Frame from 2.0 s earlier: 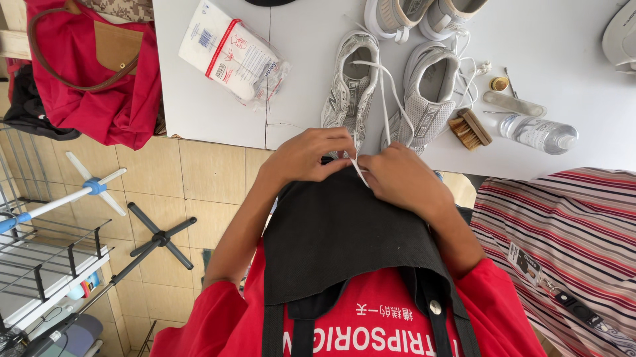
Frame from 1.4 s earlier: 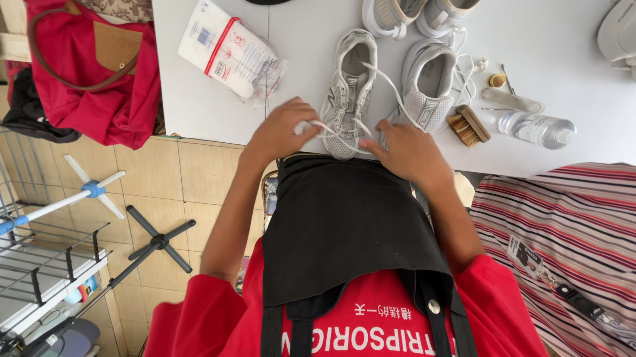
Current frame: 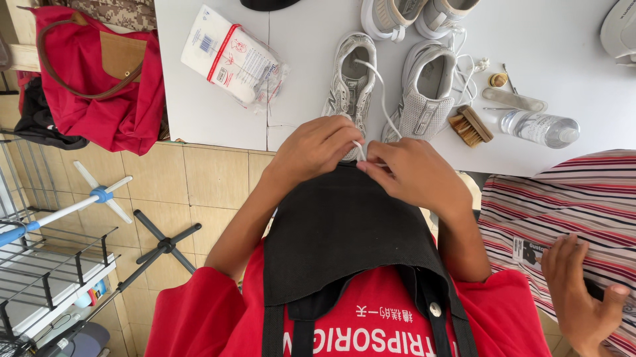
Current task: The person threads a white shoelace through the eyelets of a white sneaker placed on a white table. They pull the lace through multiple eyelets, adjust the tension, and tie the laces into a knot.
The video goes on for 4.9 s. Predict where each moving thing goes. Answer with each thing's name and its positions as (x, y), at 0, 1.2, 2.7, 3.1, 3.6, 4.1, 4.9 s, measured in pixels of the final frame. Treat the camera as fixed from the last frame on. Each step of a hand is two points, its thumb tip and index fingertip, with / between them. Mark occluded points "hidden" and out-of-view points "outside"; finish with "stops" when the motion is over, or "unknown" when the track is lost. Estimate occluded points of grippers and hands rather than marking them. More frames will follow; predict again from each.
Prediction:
white shoelace: (360, 149) (399, 152) (571, 37) hidden hidden hidden hidden
left hand: (359, 143)/(361, 139) (389, 138)/(394, 133) unknown
right hand: (365, 163)/(377, 167) (428, 174)/(430, 170) unknown

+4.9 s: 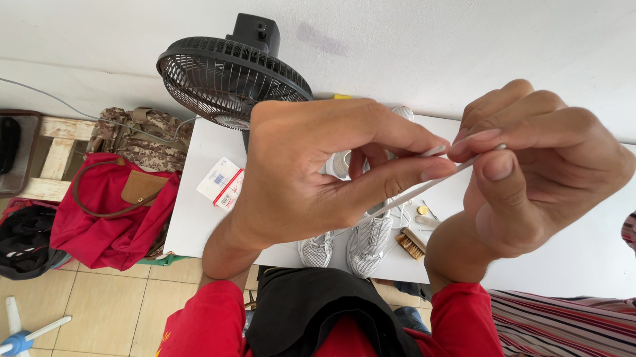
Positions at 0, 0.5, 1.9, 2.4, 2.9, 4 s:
white shoelace: (422, 188) (400, 205) (312, 238) (314, 239) (313, 239) (304, 251)
white mesh sneaker: (316, 246) (316, 246) (319, 217) stops
left hand: (449, 168)/(433, 157) (348, 222)/(353, 204) (311, 239)/(310, 233) (310, 238)/(310, 235) (318, 238)/(308, 234) (307, 257)/(302, 257)
right hand: (494, 147)/(485, 140) (430, 141)/(429, 137) (314, 235)/(317, 237) (316, 241)/(320, 238) (320, 242)/(324, 228) (319, 252)/(323, 235)

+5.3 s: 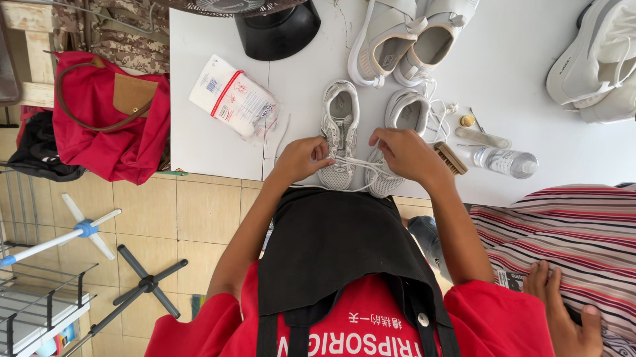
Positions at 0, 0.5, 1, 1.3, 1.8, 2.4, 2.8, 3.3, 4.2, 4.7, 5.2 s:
white shoelace: (353, 163) (368, 168) (380, 160) (367, 151) (348, 138) (334, 157) (325, 155) (330, 160) (320, 179) (317, 178) (313, 176)
left hand: (332, 164)/(324, 154) (378, 171)/(387, 143) (374, 161)/(394, 149) (353, 141)/(368, 147) (331, 129)/(333, 129) (328, 161)/(323, 155) (309, 148)/(310, 157) (331, 163)/(319, 164) (315, 197)/(316, 196) (313, 185)/(313, 185) (327, 162)/(327, 164)
right hand: (385, 150)/(377, 146) (389, 139)/(412, 138) (380, 180)/(396, 149) (373, 169)/(403, 148) (365, 180)/(389, 149) (341, 166)/(346, 140) (335, 162)/(334, 138) (335, 164)/(341, 121) (338, 162)/(342, 142) (341, 166)/(347, 148) (348, 154)/(340, 151)

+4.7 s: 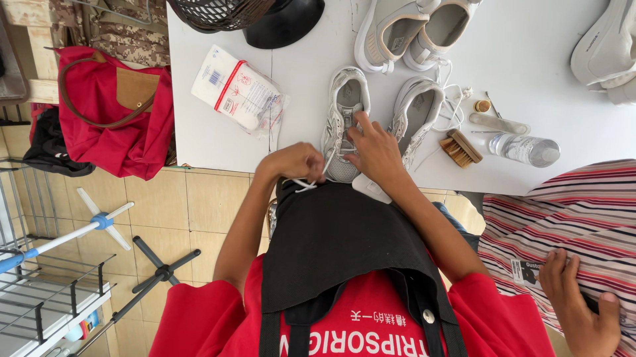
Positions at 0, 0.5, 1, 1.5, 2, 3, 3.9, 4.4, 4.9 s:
white shoelace: (323, 172) (319, 170) (330, 155) (324, 155) (328, 151) (331, 149) (337, 151) stops
left hand: (319, 179)/(319, 179) (333, 156)/(333, 157) (324, 151)/(328, 148) (326, 157)/(329, 152) (335, 155)/(331, 150) (337, 150)/(330, 150) (333, 150)/(332, 148) (334, 152)/(330, 153) (324, 149)/(323, 159)
right hand: (348, 159)/(354, 141) (354, 146)/(347, 143) (345, 147)/(344, 146) (350, 144)/(348, 140) (359, 154)/(359, 149) (349, 146)/(346, 140) (356, 155)/(355, 152) (352, 145)/(341, 136) (361, 153)/(350, 147)

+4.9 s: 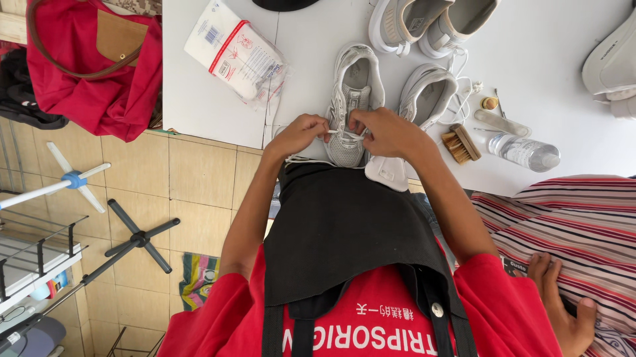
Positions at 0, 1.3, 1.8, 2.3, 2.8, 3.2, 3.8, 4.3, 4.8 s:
white shoelace: (341, 134) (345, 136) (342, 135) (352, 157) (356, 141) (348, 128) (337, 129) (329, 135) (314, 136)
left hand: (328, 129)/(326, 139) (331, 130)/(328, 140) (331, 131)/(328, 139) (355, 167)/(357, 148) (338, 143)/(344, 110) (315, 114)/(328, 121) (323, 132)/(330, 129) (315, 163)/(334, 133) (293, 147)/(292, 145)
right hand: (366, 137)/(355, 129) (366, 145)/(361, 136) (355, 140)/(363, 141) (359, 160)/(367, 173) (361, 147)/(363, 154) (381, 134)/(378, 141) (357, 132)/(360, 139) (326, 148)/(332, 154) (326, 153)/(328, 162)

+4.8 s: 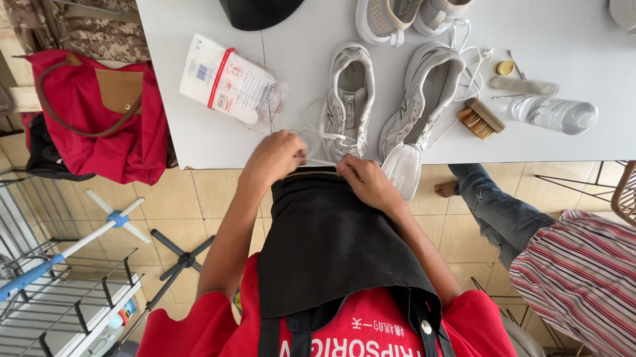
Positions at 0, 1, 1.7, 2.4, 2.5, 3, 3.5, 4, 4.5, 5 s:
white shoelace: (323, 149) (335, 142) (349, 146) (356, 144) (358, 143) (373, 148) (364, 143) (357, 146) (367, 136) (391, 128)
left hand: (304, 163)/(303, 161) (355, 125)/(349, 129) (360, 129)/(354, 135) (361, 131)/(356, 133) (365, 132)/(360, 135) (354, 144)/(351, 134) (349, 152)/(349, 137) (350, 147)/(349, 134) stops
right hand: (338, 165)/(342, 173) (363, 120)/(369, 127) (352, 160)/(375, 138) (352, 143)/(367, 142) (354, 142)/(372, 138) (385, 159)/(391, 166) (370, 145)/(378, 155) (348, 149)/(361, 146) (363, 150)/(383, 98) (419, 112)/(419, 129)

